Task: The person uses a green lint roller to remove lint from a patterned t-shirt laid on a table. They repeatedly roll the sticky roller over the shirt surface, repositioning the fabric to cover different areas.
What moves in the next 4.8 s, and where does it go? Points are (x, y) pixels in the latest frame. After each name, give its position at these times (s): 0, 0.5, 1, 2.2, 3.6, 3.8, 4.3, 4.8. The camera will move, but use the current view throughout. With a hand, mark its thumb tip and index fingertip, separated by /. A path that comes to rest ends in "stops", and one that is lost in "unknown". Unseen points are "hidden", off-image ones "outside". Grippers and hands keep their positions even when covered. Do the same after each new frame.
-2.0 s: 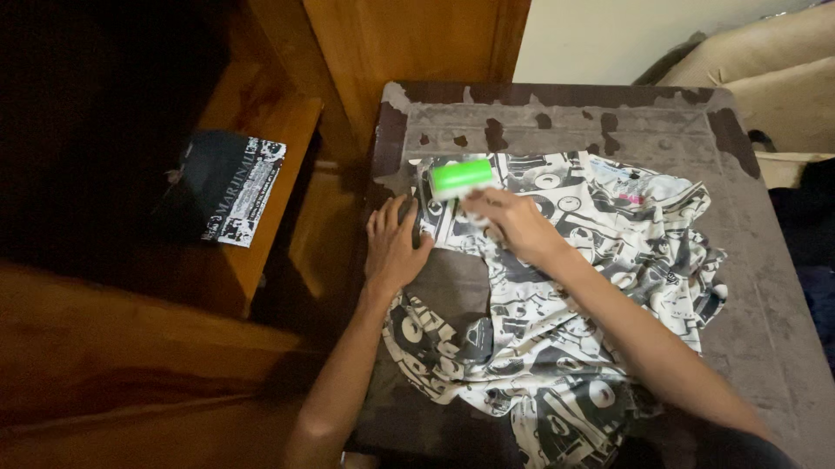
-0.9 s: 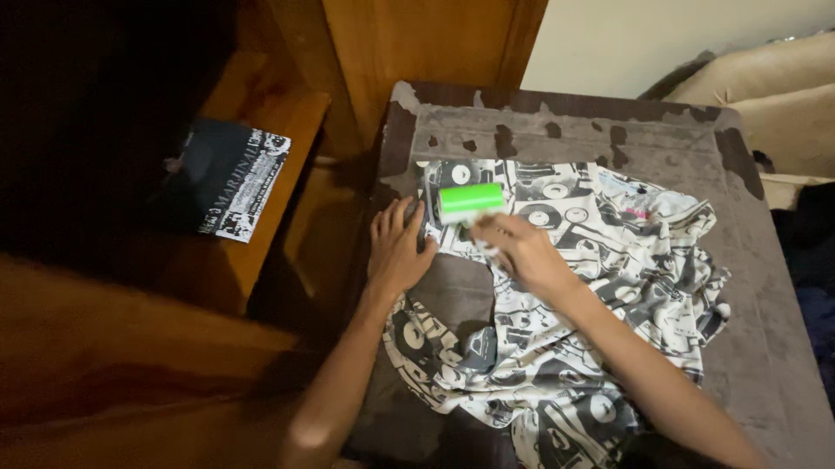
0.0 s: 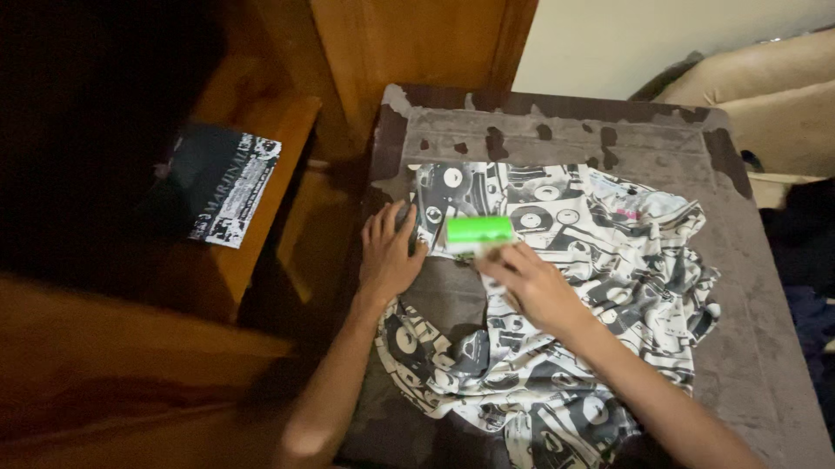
green lint roller with white handle: (479, 233) (508, 176) (511, 219) (503, 196) (513, 197) (513, 199) (516, 197) (514, 220)
right hand: (503, 283)/(476, 260) (519, 228)/(497, 204) (530, 274)/(504, 252) (520, 245)/(495, 226) (530, 250)/(506, 227) (532, 249)/(506, 228) (532, 246)/(508, 224) (528, 282)/(506, 255)

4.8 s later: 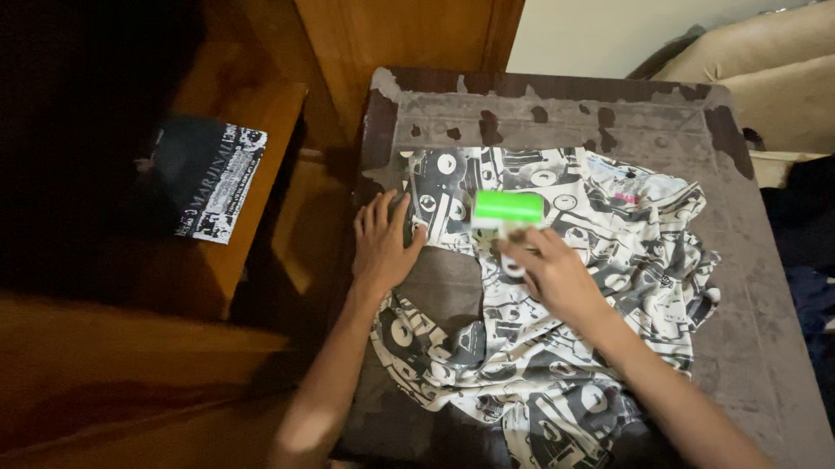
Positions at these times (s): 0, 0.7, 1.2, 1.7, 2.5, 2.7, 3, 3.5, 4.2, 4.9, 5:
green lint roller with white handle: (509, 210) (454, 207) (431, 156) (454, 229) (452, 238) (443, 194) (437, 157) (486, 245) (668, 278) (705, 233) (734, 215)
black and white cassette-print t-shirt: (569, 290) (569, 290) (569, 290) (569, 290) (569, 290) (569, 290) (569, 290) (569, 290) (576, 285) (553, 284) (552, 281)
left hand: (422, 229)/(404, 195) (418, 236)/(400, 194) (411, 230)/(398, 196) (409, 223)/(400, 194) (407, 223)/(398, 195) (407, 223)/(399, 195) (404, 221)/(400, 195) (414, 201)/(401, 180) (468, 146)/(461, 148) (422, 143)/(403, 144) (434, 157)/(414, 157)
right hand: (523, 273)/(501, 245) (491, 251)/(462, 245) (458, 213)/(432, 183) (487, 285)/(463, 266) (476, 285)/(455, 274) (462, 235)/(443, 225) (458, 205)/(433, 183) (529, 279)/(500, 272) (701, 210)/(683, 219) (653, 195)/(671, 191) (636, 185)/(663, 186)

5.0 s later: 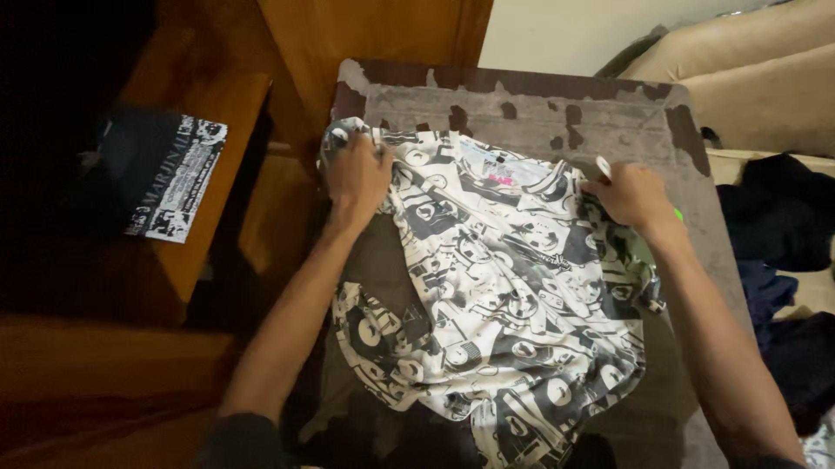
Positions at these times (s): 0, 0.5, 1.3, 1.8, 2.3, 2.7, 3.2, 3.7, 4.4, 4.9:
green lint roller with white handle: (673, 215) (650, 168) (716, 334) (761, 348) (636, 202) (666, 205) (494, 185) (447, 186) (457, 219) (443, 157)
black and white cassette-print t-shirt: (502, 280) (492, 263) (505, 270) (511, 280) (506, 287) (502, 282) stops
left hand: (388, 154)/(368, 155) (413, 121)/(400, 116) (408, 253)/(403, 255) (412, 322)/(417, 320) (368, 190)/(343, 160) (367, 198)/(326, 171) (436, 258)/(398, 209) (407, 222)/(380, 183) (390, 220)/(376, 186) (375, 218)/(365, 187)
right hand: (585, 185)/(611, 186) (584, 137)/(596, 135) (616, 288)/(635, 288) (657, 294)/(675, 295) (576, 186)/(565, 165) (596, 171)/(592, 165) (510, 216)/(502, 204) (475, 230)/(454, 202) (480, 272)/(461, 238) (477, 199)/(441, 171)

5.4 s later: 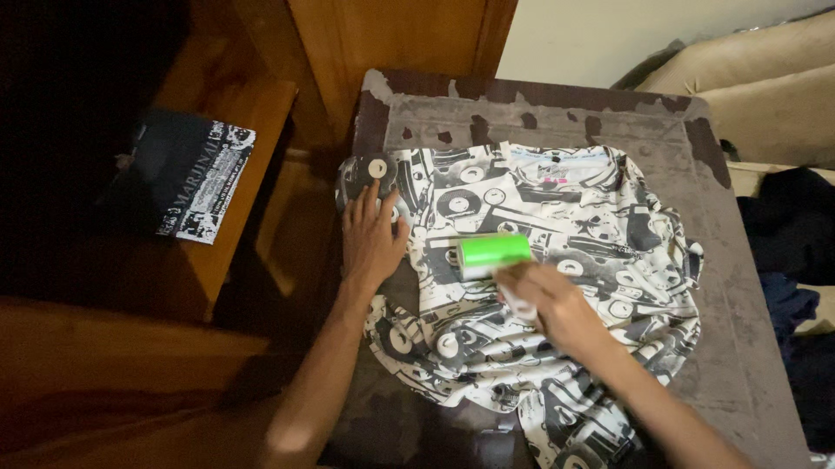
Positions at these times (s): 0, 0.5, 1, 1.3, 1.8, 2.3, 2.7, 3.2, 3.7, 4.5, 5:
green lint roller with white handle: (496, 254) (480, 186) (480, 210) (474, 164) (471, 238) (466, 217) (466, 217) (465, 216) (463, 181) (467, 220) (464, 201)
right hand: (509, 288)/(492, 275) (491, 220)/(481, 210) (490, 249)/(483, 237) (477, 191)/(469, 179) (477, 273)/(464, 263) (478, 256)/(463, 245) (484, 258)/(465, 242) (482, 261)/(461, 245) (483, 226)/(462, 203) (492, 258)/(468, 245) (481, 247)/(464, 223)

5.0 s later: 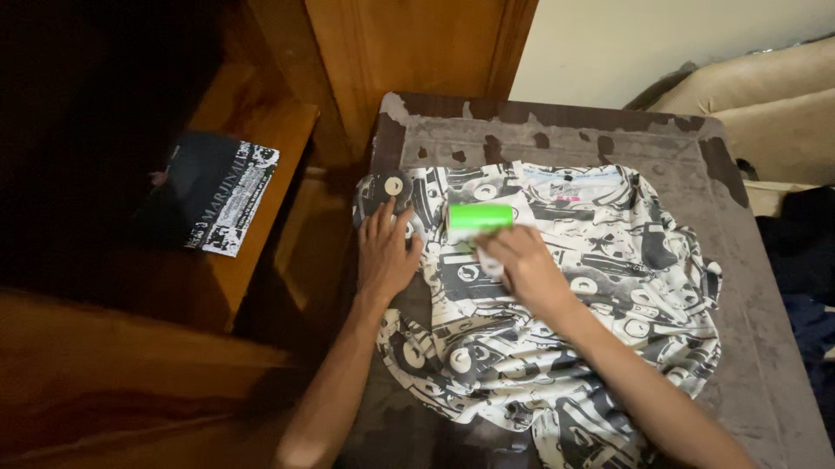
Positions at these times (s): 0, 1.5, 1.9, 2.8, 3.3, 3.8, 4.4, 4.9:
green lint roller with white handle: (480, 220) (483, 175) (490, 254) (486, 231) (484, 177) (498, 279) (485, 175) (496, 257)
right hand: (497, 265)/(480, 241) (497, 213)/(480, 198) (510, 292)/(487, 281) (495, 271)/(486, 260) (495, 215)/(481, 199) (519, 323)/(495, 305) (502, 207)/(481, 192) (506, 298)/(492, 280)

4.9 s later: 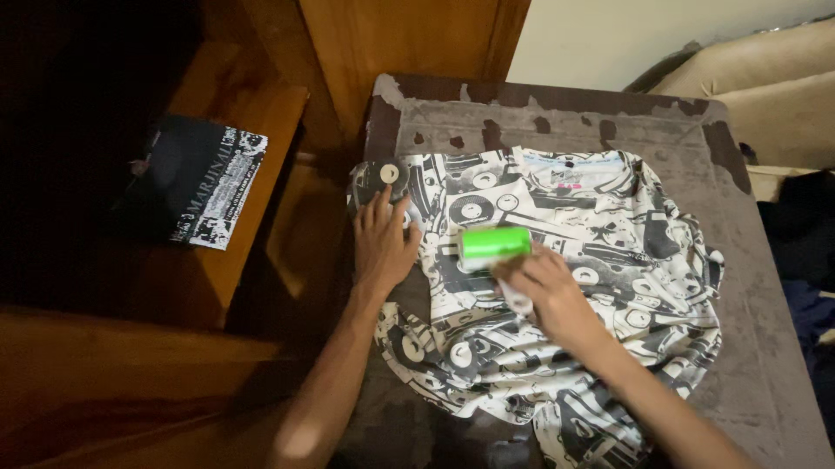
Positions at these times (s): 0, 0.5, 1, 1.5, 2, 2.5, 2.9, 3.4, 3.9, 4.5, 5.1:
green lint roller with white handle: (496, 246) (488, 199) (492, 223) (491, 207) (492, 218) (486, 196) (492, 233) (487, 194) (476, 229) (612, 252) (475, 233)
right hand: (505, 288)/(491, 271) (497, 246)/(487, 225) (512, 272)/(491, 247) (520, 265)/(490, 235) (507, 273)/(492, 245) (508, 250)/(485, 223) (516, 282)/(493, 257) (502, 244)/(482, 217) (522, 204)/(512, 204) (675, 244)/(667, 237) (523, 217)/(518, 220)

